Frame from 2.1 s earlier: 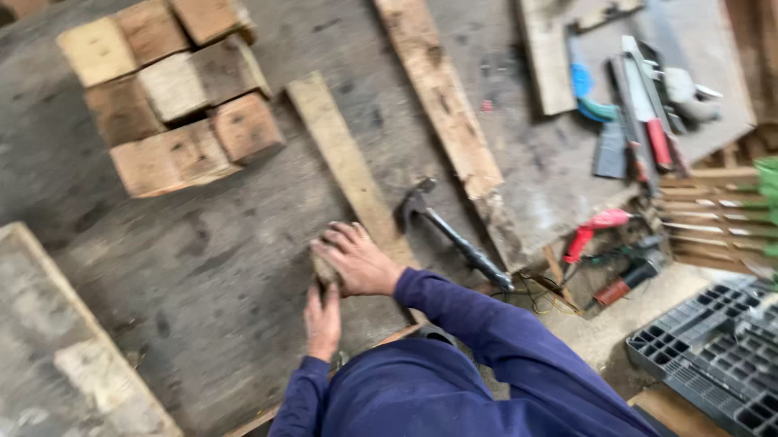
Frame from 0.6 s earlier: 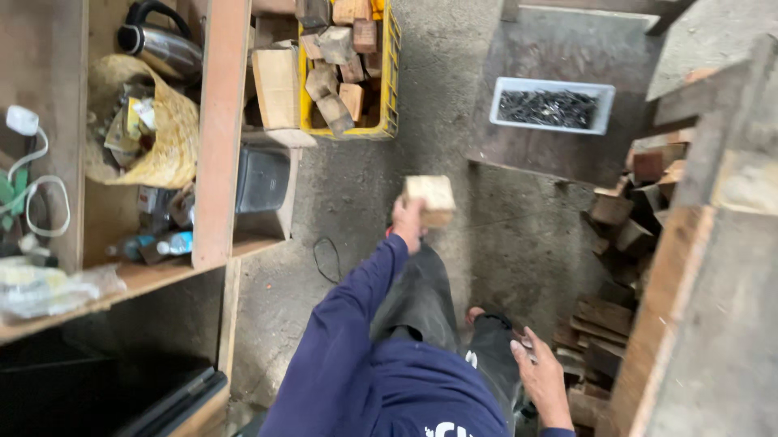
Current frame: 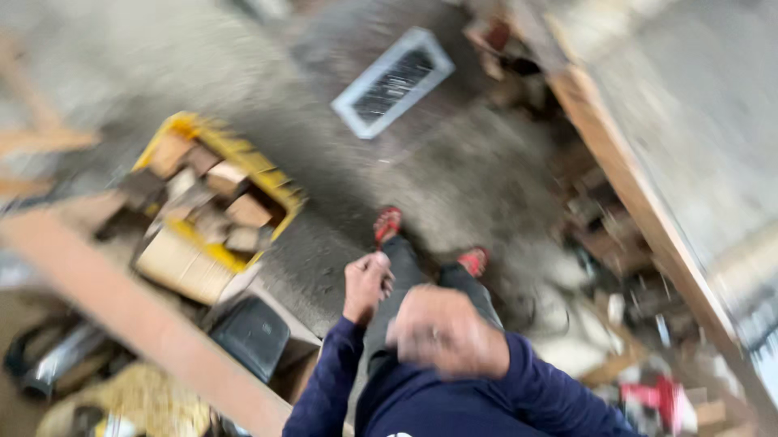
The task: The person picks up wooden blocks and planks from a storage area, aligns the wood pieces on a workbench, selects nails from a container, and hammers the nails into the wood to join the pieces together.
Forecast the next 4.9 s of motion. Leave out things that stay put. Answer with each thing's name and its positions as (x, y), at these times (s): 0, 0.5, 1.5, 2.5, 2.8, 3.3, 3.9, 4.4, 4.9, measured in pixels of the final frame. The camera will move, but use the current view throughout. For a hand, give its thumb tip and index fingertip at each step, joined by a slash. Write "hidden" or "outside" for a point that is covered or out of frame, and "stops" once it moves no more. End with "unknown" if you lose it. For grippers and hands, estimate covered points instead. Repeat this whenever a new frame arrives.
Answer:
bunch of orange-brown planks: hidden hidden hidden hidden hidden (583, 208) (577, 218) (572, 225) (587, 253)
left hand: (383, 261)/(389, 272) (603, 345)/(599, 358) (612, 269)/(619, 272) (595, 193)/(589, 184) (591, 228)/(586, 220) (589, 207)/(588, 200) (590, 205)/(591, 213) (585, 211)/(586, 223) (599, 240)/(600, 249)
right hand: (403, 335)/(394, 320) outside (633, 277)/(641, 277) (607, 236)/(615, 237) (619, 255)/(628, 261) (599, 246)/(601, 239) (610, 255)/(625, 258) (614, 247)/(619, 246) (627, 267)/(633, 268)

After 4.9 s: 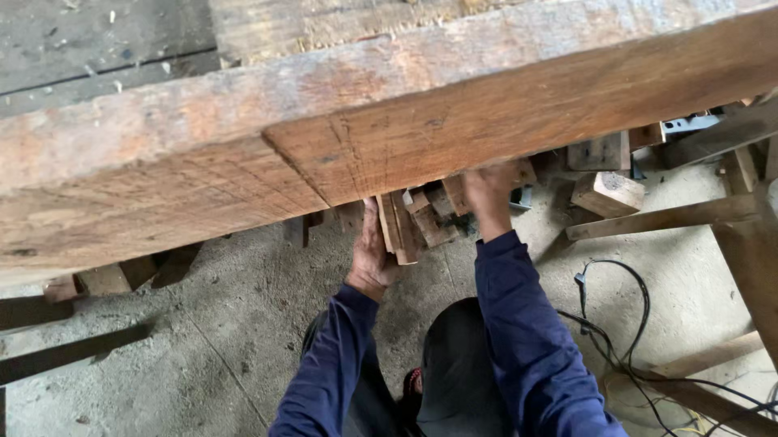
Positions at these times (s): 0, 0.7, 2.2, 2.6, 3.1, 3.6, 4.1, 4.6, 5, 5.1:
bunch of orange-brown planks: (396, 226) (375, 233) (393, 210) (398, 219) (400, 235) (404, 239) (408, 246) (387, 225) (386, 216) (388, 214)
weathered gray stained plank: hidden hidden hidden hidden hidden hidden hidden (423, 209) (438, 199) (443, 198)
left hand: (365, 199)/(400, 196) (353, 203)/(382, 211) (360, 197)/(398, 186) (362, 209)/(400, 197) (369, 217)/(383, 212) (367, 214)/(382, 211) (363, 219)/(377, 228) (351, 198)/(371, 187) stops
right hand: (466, 151)/(474, 139) (437, 168)/(444, 155) (409, 263)/(433, 212) (403, 270)/(422, 227) (421, 220)/(422, 200) (494, 127)/(503, 124) (490, 108)/(506, 94) (410, 230)/(429, 204) (434, 247)/(438, 224) (434, 244)/(439, 221)

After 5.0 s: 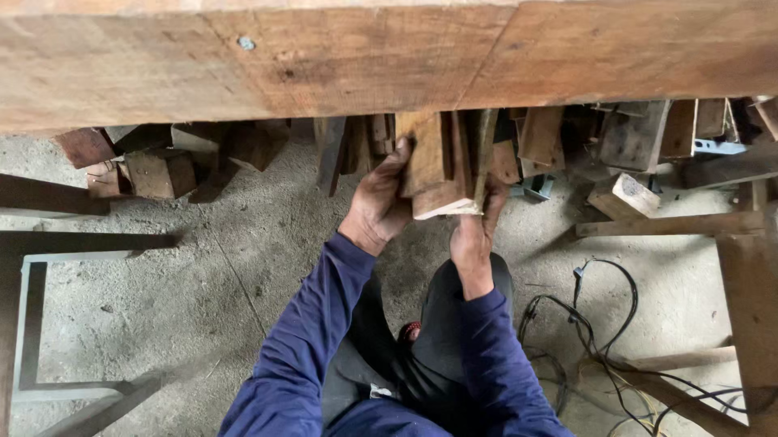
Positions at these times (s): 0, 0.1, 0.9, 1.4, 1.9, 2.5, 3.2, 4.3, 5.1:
bunch of orange-brown planks: (434, 164) (438, 159) (350, 254) (372, 252) (414, 323) outside outside outside outside
weathered gray stained plank: (484, 158) (489, 155) (415, 203) (349, 201) (395, 295) outside outside outside outside
left hand: (399, 143)/(422, 138) (404, 142)/(428, 137) (323, 375)/(317, 334) (323, 283)/(302, 235) (355, 406)/(353, 334) unknown
right hand: (471, 200)/(478, 181) (472, 198)/(480, 178) (408, 233)/(375, 231) (355, 288)/(351, 272) (368, 370)/(361, 340) unknown

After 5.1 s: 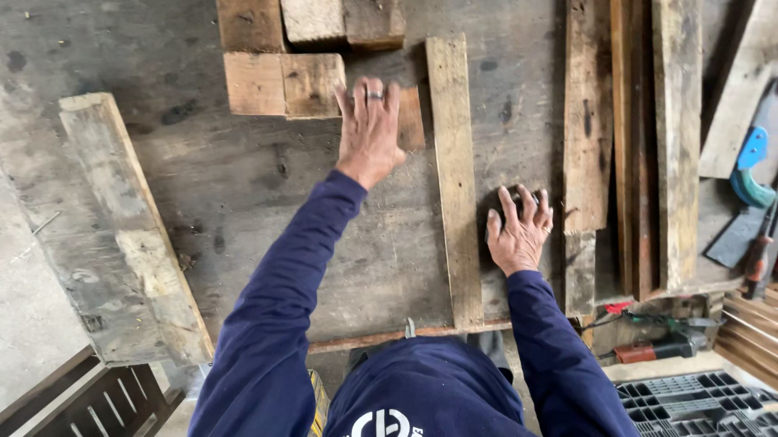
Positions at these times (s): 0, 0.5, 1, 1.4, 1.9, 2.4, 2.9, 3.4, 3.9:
reddish-brown wooden block: (400, 118) (429, 245) (475, 278) (558, 273) (561, 279) (549, 276) (544, 295) (560, 287) (560, 287)
tan wooden block with dark marks: (314, 85) (314, 85) (314, 85) (314, 85) (314, 85) (314, 85) (314, 85) (314, 85) (329, 88)
light pinkish wooden block: (255, 84) (255, 84) (255, 84) (255, 84) (255, 84) (255, 84) (255, 84) (255, 84) (273, 87)
claw hammer: hidden hidden (538, 256) (601, 273) (630, 254) (637, 266) stops
left hand: (400, 156)/(389, 82) (445, 280)/(415, 220) (495, 316)/(465, 262) (569, 311)/(573, 258) (580, 322)/(581, 256) (531, 320)/(519, 280) (533, 324)/(519, 302) (492, 319)/(489, 297) (299, 140)/(241, 94)
right hand: (492, 213)/(501, 191) (502, 227)/(525, 197) (553, 294)/(563, 274) (618, 308)/(629, 295) (630, 295)/(651, 273) (572, 315)/(580, 262) (566, 335)/(574, 287) (505, 329)/(488, 302) (341, 137)/(337, 72)

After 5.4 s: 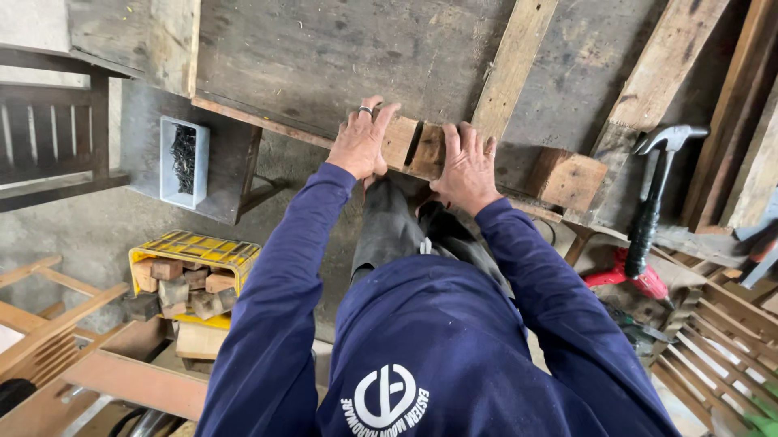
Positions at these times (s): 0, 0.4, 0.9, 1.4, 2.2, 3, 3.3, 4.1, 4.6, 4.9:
reddish-brown wooden block: (569, 180) (569, 180) (569, 180) (569, 180) (569, 180) (568, 176) (548, 176) (564, 176) (576, 176) (589, 180)
light pinkish wooden block: (394, 141) (350, 123) (339, 116) (341, 117) (311, 108) stops
weathered gray stained plank: (759, 170) (759, 170) (759, 170) (759, 170) (759, 170) (759, 170) outside (443, 154) (449, 164) (496, 170)
left hand: (376, 164)/(392, 107) (332, 150)/(346, 90) (366, 168)/(342, 85) (349, 147)/(341, 94) (357, 189)/(341, 166) (585, 226)/(601, 211) (618, 202)/(620, 197) (424, 169)/(426, 189) (508, 223)/(536, 173) (540, 217)/(579, 168)
right hand: (433, 185)/(447, 126) (432, 185)/(447, 125) (428, 184)/(447, 122) (427, 184)/(445, 123) (424, 180)/(439, 122) (660, 233)/(684, 227) (724, 185)/outside (528, 221)/(532, 179) (592, 225)/(615, 207) (585, 228)/(601, 206)

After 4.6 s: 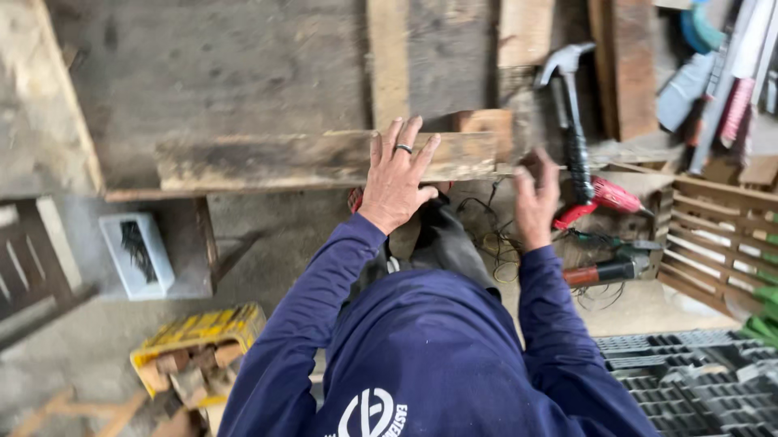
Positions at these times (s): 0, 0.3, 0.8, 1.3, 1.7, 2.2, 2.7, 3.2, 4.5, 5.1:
reddish-brown wooden block: (485, 126) (500, 126) (508, 116) hidden hidden hidden hidden hidden hidden hidden
weathered gray stained plank: (328, 160) (380, 150) (408, 141) (399, 143) (403, 150) (392, 153) (386, 153) (359, 197) hidden hidden
handful of dark nails: hidden hidden hidden hidden hidden hidden hidden hidden (123, 242) (103, 246)
left hand: (434, 195)/(435, 138) (465, 178)/(479, 118) (479, 171)/(492, 106) (473, 171)/(487, 111) (480, 180)/(497, 118) (476, 178)/(491, 119) (474, 177)/(494, 119) (494, 243)/(488, 218) (126, 247)/(120, 244) (98, 258)/(104, 253)
right hand: (517, 167)/(533, 142) (515, 172)/(521, 146) (525, 176)/(536, 132) (502, 168)/(516, 105) (505, 173)/(520, 114) (504, 176)/(516, 113) (507, 177)/(515, 111) (497, 256)/(499, 242) (129, 237)/(110, 235) (109, 251)/(101, 250)

